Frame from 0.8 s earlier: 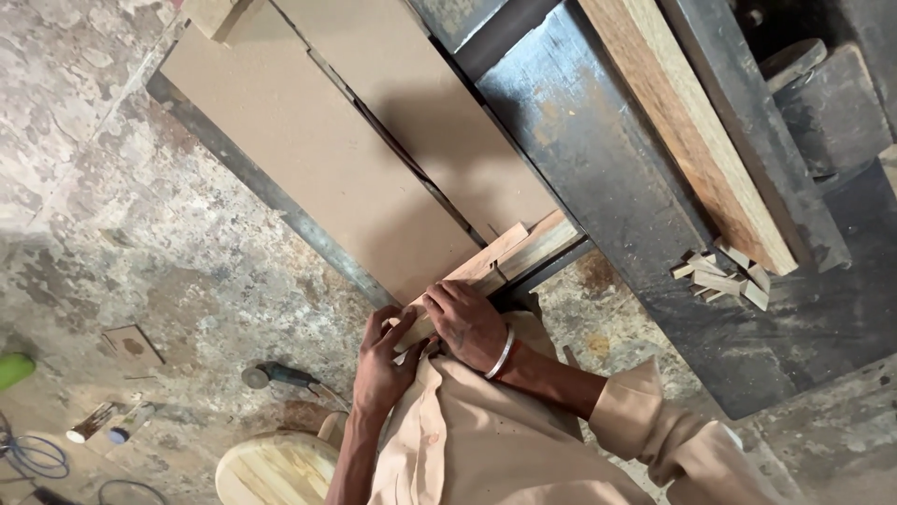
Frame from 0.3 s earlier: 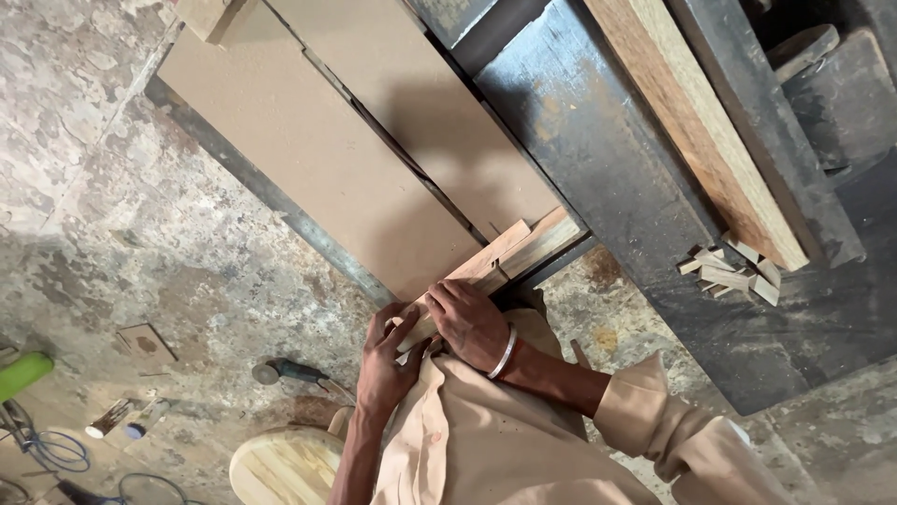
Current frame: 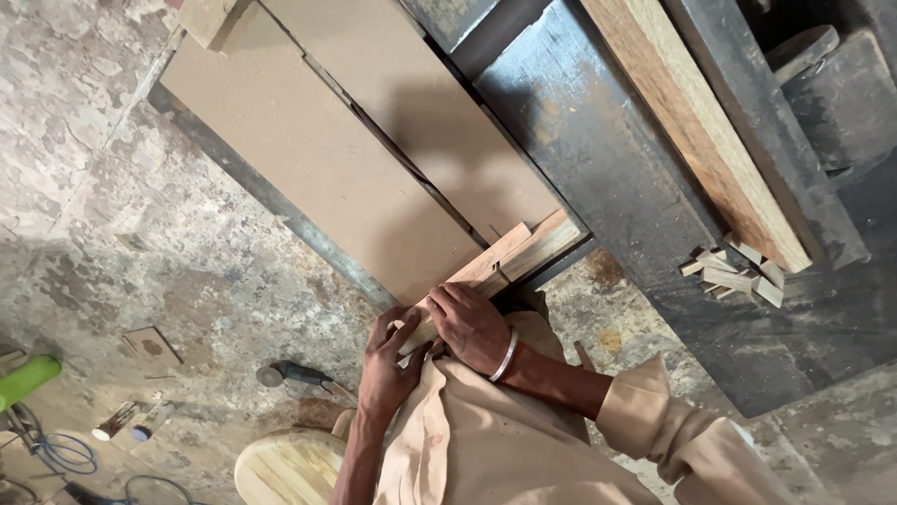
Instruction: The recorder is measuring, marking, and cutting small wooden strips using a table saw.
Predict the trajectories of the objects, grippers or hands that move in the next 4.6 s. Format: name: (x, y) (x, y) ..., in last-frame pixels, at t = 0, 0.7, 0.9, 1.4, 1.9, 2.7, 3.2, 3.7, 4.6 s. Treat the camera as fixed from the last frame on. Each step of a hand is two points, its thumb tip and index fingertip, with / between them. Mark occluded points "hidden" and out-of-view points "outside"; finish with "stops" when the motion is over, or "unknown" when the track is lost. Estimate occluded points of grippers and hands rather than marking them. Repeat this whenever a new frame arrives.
small wooden strip: (475, 265) (474, 266) (475, 266) (475, 266) (476, 265) (475, 265) (436, 240) (411, 217) (476, 248)
brown board crosscut sled with wooden fences: (374, 142) (372, 142) (373, 142) (374, 142) (374, 141) (368, 143) (329, 118) (307, 102) (353, 130)
left hand: (428, 347)/(420, 312) (426, 347)/(419, 313) (426, 347)/(420, 312) (430, 346)/(420, 313) (429, 346)/(421, 312) (423, 347)/(418, 311) (386, 319)/(379, 284) (364, 298)/(358, 263) (429, 333)/(409, 304)
right hand: (440, 321)/(435, 299) (441, 323)/(433, 300) (441, 322)/(435, 300) (441, 321)/(436, 300) (442, 320)/(435, 299) (439, 324)/(430, 302) (411, 292)/(396, 276) (389, 272)/(372, 252) (429, 328)/(416, 307)

